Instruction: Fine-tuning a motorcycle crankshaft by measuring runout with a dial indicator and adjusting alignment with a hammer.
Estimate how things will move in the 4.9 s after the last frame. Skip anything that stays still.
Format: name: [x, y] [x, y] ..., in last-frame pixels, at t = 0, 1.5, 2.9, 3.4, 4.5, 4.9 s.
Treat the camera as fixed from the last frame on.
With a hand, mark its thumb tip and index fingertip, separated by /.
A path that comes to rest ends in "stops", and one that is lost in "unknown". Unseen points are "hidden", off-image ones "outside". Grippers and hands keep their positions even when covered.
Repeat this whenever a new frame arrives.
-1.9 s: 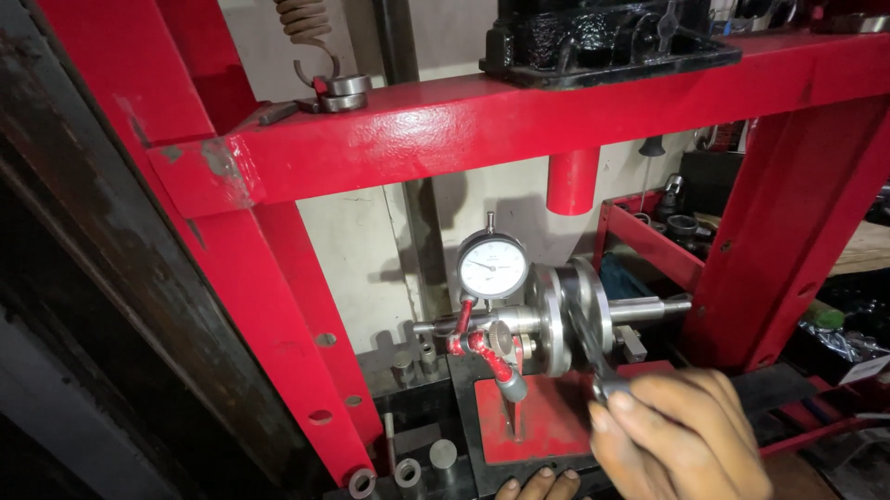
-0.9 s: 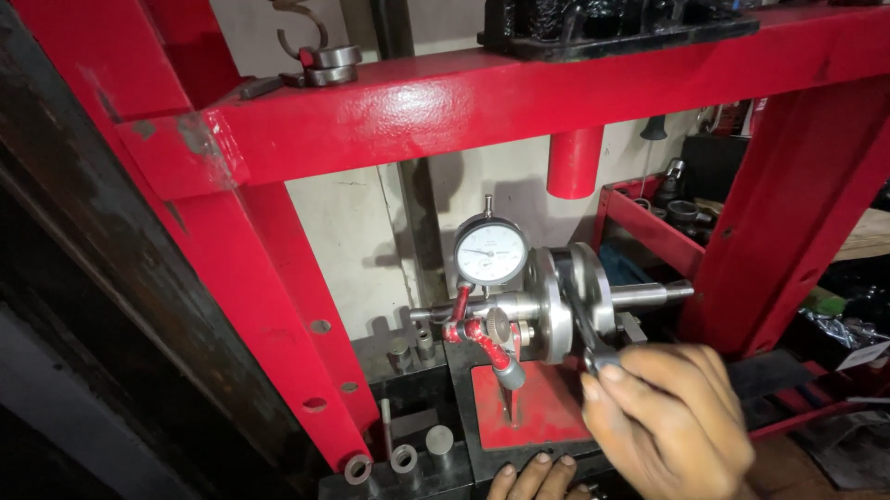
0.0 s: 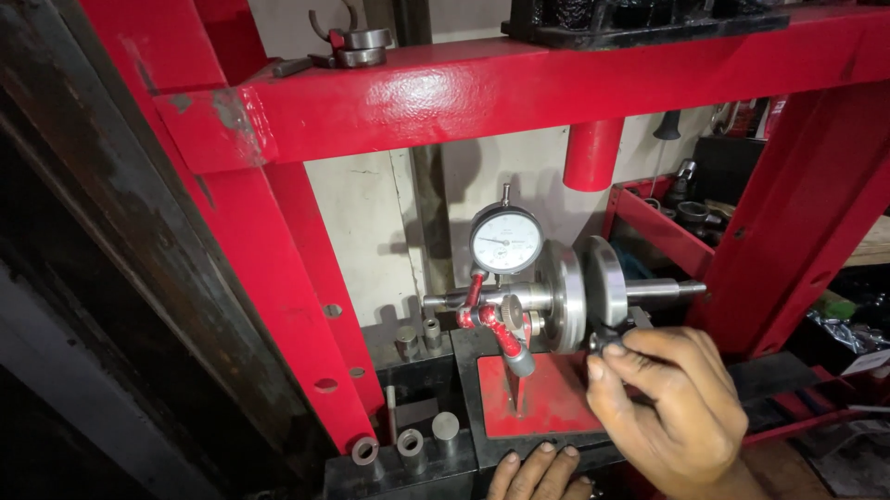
steel crankshaft with connecting rod: [583, 294] [583, 296] [607, 288] [611, 288] [620, 294] [631, 289]
left hand: [589, 478]/[586, 486] [588, 482]/[586, 488] [597, 481]/[590, 485] [605, 473]/[594, 457] [567, 358]/[620, 383] [623, 333]/[698, 385]
right hand: [590, 356]/[617, 361] [623, 385]/[655, 386] [605, 357]/[637, 356] [630, 444]/[664, 439] [630, 432]/[653, 439] [645, 418]/[665, 421]

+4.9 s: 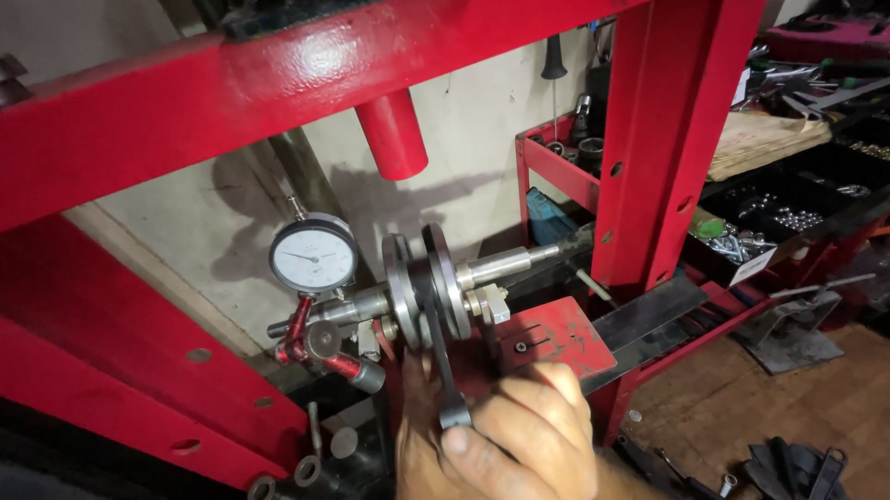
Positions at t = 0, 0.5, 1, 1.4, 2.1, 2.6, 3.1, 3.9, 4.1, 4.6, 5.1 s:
left hand: [407, 346]/[495, 379] [438, 387]/[435, 366] [414, 356]/[481, 347] [471, 410]/[406, 353] [461, 418]/[412, 353] [471, 406]/[408, 349] stops
right hand: [449, 426]/[462, 428] [440, 395]/[451, 390] [445, 424]/[455, 445] [433, 379]/[446, 371] [428, 409]/[454, 441] [429, 368]/[441, 364] [439, 385]/[449, 385] [448, 462]/[461, 460] stops

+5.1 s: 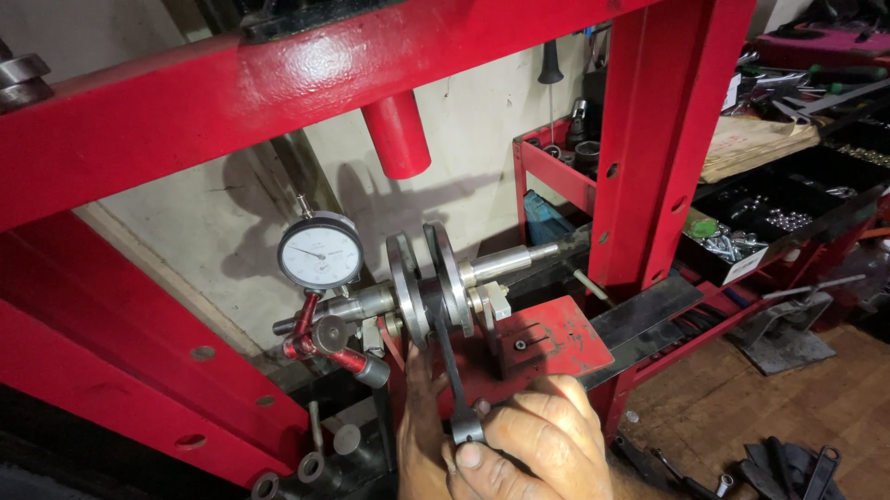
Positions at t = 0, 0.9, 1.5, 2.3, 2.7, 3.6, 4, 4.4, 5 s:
steel crankshaft with connecting rod: [430, 286] [429, 288] [429, 286] [430, 290] [430, 290] [424, 291] [411, 299] [406, 302] [413, 298]
left hand: [477, 409]/[414, 353] [403, 348]/[498, 378] [470, 400]/[423, 345] [452, 416]/[413, 356] [461, 416]/[410, 351] [449, 412]/[426, 359] [461, 417]/[405, 352] [459, 408]/[409, 351] [469, 408]/[409, 350]
right hand: [458, 457]/[469, 452] [445, 423]/[467, 430] [440, 377]/[455, 379] [456, 440]/[464, 453] [454, 446]/[464, 454] [443, 445]/[463, 456] [439, 441]/[460, 453] [434, 418]/[450, 431] [429, 395]/[450, 400]

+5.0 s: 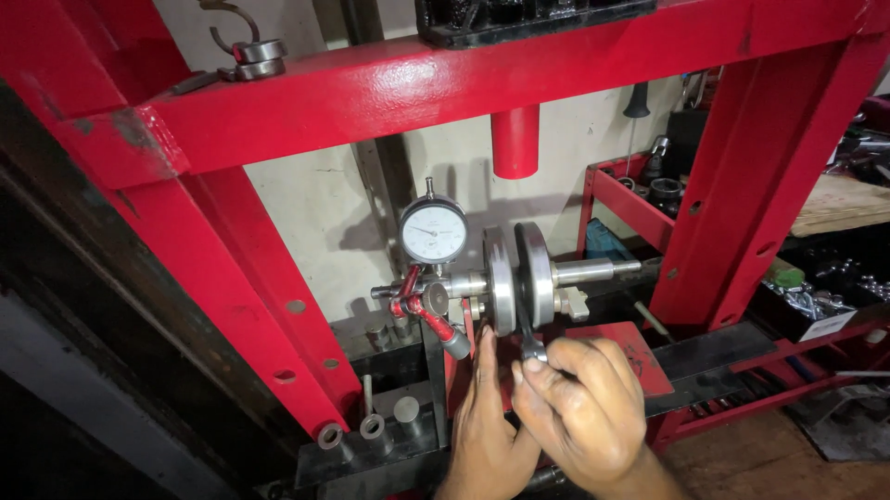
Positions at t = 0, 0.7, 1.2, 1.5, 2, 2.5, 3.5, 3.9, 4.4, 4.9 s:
right hand: [520, 366]/[540, 373] [527, 390]/[548, 396] [511, 340]/[532, 350] stops

